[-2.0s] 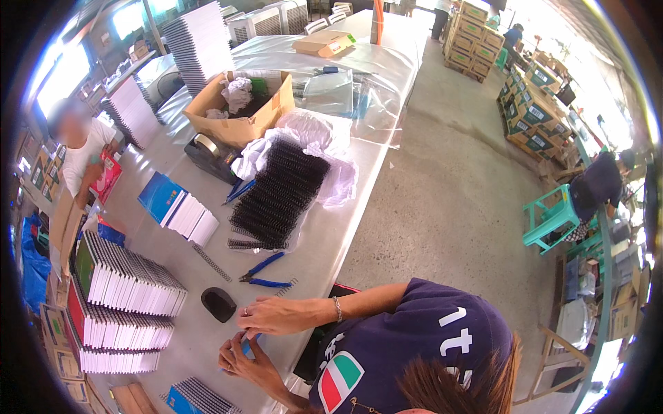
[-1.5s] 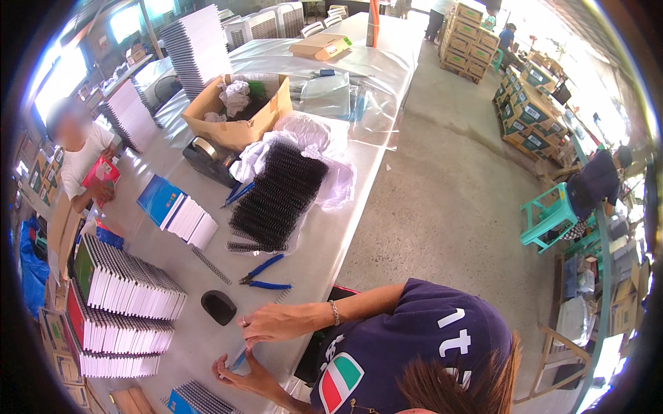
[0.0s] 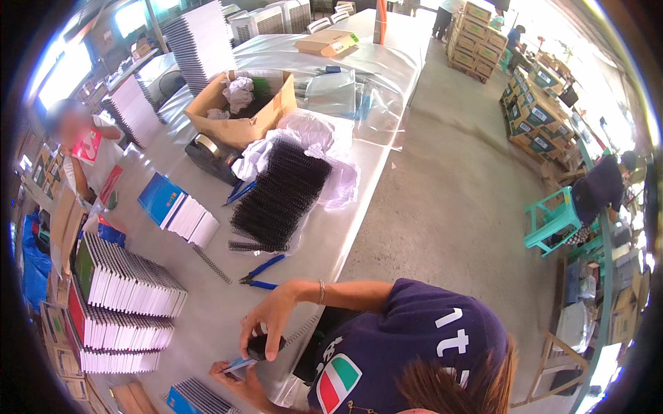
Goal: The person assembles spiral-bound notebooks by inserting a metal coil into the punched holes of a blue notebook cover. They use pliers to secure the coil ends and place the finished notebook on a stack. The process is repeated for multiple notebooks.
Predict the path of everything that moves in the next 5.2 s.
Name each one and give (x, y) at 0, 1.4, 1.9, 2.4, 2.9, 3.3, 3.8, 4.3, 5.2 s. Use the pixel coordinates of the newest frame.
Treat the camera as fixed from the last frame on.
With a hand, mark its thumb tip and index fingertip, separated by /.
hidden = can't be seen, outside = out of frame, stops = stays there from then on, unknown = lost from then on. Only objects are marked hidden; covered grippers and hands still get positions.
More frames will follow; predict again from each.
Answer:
black rounded pad tool: (264, 346) (263, 368) (248, 359) (242, 338) (250, 370) (242, 360) (224, 350) (226, 346) (223, 331)
blue notebook: (239, 365) (247, 359) (248, 358) (252, 357) (237, 361) (243, 358) (255, 346) stops
black spiral coil: (293, 337) (253, 353) (289, 339) (277, 343) (287, 341) (272, 345) (261, 338) stops
left hand: (248, 367)/(224, 364) (261, 353)/(233, 358) (266, 352)/(236, 358) (266, 352)/(237, 359) (247, 358)/(228, 352) (248, 358)/(220, 347) (237, 357)/(218, 344) stops
right hand: (274, 362)/(248, 358) (290, 369)/(255, 372) (272, 368)/(243, 361) (261, 350)/(234, 334) (263, 377)/(232, 363) (251, 365)/(221, 355) (225, 360)/(217, 350) (228, 350)/(225, 342) (228, 339)/(209, 320)

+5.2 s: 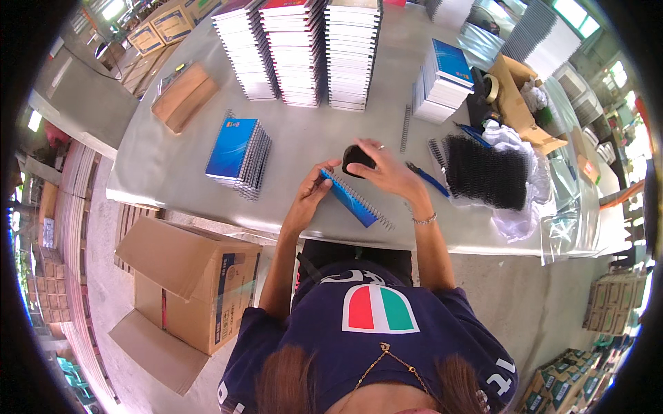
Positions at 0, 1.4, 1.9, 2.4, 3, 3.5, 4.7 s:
blue-handled pliers: (426, 178) (406, 201) (349, 217) (346, 214) (348, 211) (350, 211) (413, 183)
blue notebook: (350, 201) (363, 191) (370, 192) (370, 187) (368, 182) (366, 181) (223, 143)
black spiral coil: (358, 200) (365, 184) (377, 184) (377, 179) (372, 173) (369, 169) (199, 132)
left hand: (331, 180)/(335, 162) (335, 189)/(337, 176) (345, 190)/(347, 183) (343, 188)/(345, 177) (337, 189)/(342, 181) (337, 190)/(340, 182) (196, 151)/(196, 154)
right hand: (349, 168)/(353, 142) (389, 207)/(392, 190) (349, 230)/(364, 204) (346, 228)/(363, 199) (348, 223)/(362, 200) (345, 223)/(362, 199) (403, 192)/(420, 171)

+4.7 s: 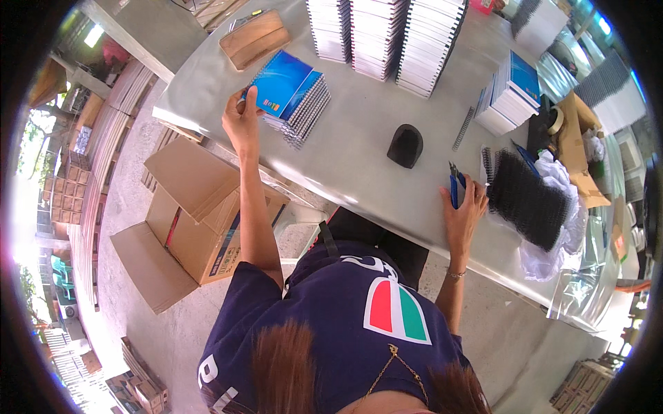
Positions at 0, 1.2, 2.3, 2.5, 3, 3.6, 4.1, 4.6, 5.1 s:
blue notebook: (282, 84) (302, 88) stops
blue notebook: (524, 77) (524, 77) (470, 106) (418, 138) (392, 169) (397, 174) stops
left hand: (253, 87)/(252, 90) (314, 100)/(283, 62) (418, 118)/(414, 98) (391, 132)/(390, 119) (368, 157)/(381, 146) (408, 188)/(389, 158) (404, 177)/(384, 160) (405, 176)/(388, 161) (406, 177)/(391, 164)
right hand: (443, 191)/(466, 176) (513, 146)/(522, 138) (463, 126)/(474, 120) (477, 165)/(493, 163) (518, 214)/(526, 214) (523, 224)/(538, 222) (534, 230)/(550, 228) (534, 233)/(544, 233) (547, 233)/(551, 239)

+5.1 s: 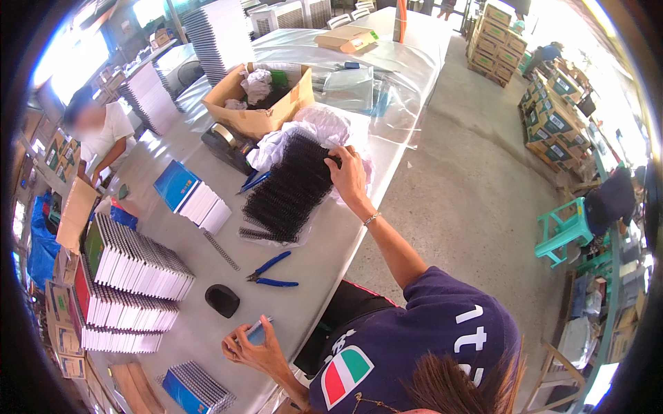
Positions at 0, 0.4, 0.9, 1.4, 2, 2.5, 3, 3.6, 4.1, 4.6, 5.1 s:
black rounded pad tool: (222, 300) (222, 300) (222, 300) (222, 300) (222, 300) (222, 300) (222, 300) (251, 321) (258, 317) (262, 329) (255, 311)
blue notebook: (257, 331) (256, 333) (256, 333) (255, 331) (254, 331) (256, 329) (250, 340) (247, 344) (244, 343) (242, 347) (250, 343)
black spiral coil: (330, 157) (296, 182) (290, 282) (287, 282) (286, 291) (289, 287) (267, 322) (286, 319) (284, 321) (283, 332) (268, 339)
left hand: (261, 320)/(248, 331) (263, 321)/(252, 328) (260, 326)/(252, 326) (258, 326)/(250, 326) (257, 327)/(251, 324) (257, 327)/(240, 316) (256, 339)/(233, 345) stops
right hand: (328, 161)/(334, 154) (297, 177)/(290, 175) (267, 317)/(263, 311) (265, 317)/(263, 314) (265, 323)/(263, 317) (265, 319)/(260, 311) (255, 322)/(244, 316) (266, 326)/(251, 326) (273, 332)/(266, 318) (280, 328)/(273, 326) (273, 335)/(266, 320)

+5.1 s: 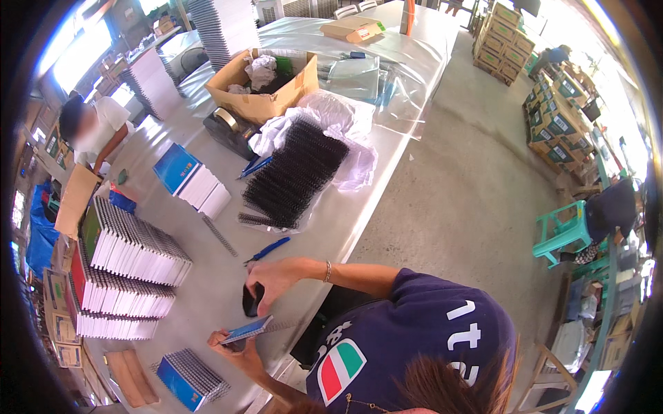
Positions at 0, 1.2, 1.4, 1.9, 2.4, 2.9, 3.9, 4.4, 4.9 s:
black rounded pad tool: (252, 299) (238, 312) (237, 288) stops
blue-handled pliers: (265, 253) (265, 253) (265, 253) (267, 271) (258, 352) (263, 354) (264, 257) stops
blue notebook: (246, 331) (241, 333) (243, 321) (241, 325) (240, 326) (241, 329) outside (184, 390) (171, 376)
black spiral coil: (263, 328) (256, 324) (244, 311) (242, 314) (235, 318) (233, 323) (165, 400) (183, 376) (178, 371)
left hand: (251, 332)/(225, 335) (270, 322)/(227, 319) (251, 314)/(227, 320) (240, 330)/(234, 329) (247, 344)/(234, 334) (247, 346)/(234, 338) (134, 380)/(134, 362) (162, 347)/(164, 338) (195, 357)/(156, 358)
right hand: (269, 323)/(262, 308) (258, 322)/(254, 304) (240, 293)/(227, 263) (275, 283)/(255, 256) (276, 353)/(248, 342) (282, 355)/(254, 346) (270, 256)/(255, 248) stops

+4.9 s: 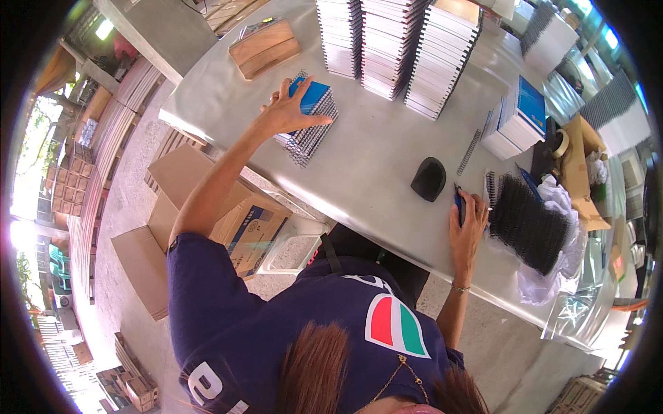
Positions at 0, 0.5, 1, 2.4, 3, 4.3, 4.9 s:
blue notebook: (531, 102) (531, 102) (531, 104) (381, 199) (385, 203) (382, 202) (382, 199)
black spiral coil: hidden hidden (492, 195) (492, 195) (485, 185) (448, 234) (442, 239)
left hand: (329, 125)/(310, 77) (323, 124)/(307, 78) (384, 81)/(374, 36) (372, 202)/(382, 193) (401, 217)/(388, 196) (394, 211)/(388, 194) (393, 206)/(390, 193)
right hand: (456, 208)/(464, 194) (457, 206)/(464, 193) (536, 112)/(536, 124) (481, 226)/(491, 222) (473, 189)/(482, 185) (405, 219)/(408, 211) (402, 218)/(405, 213)

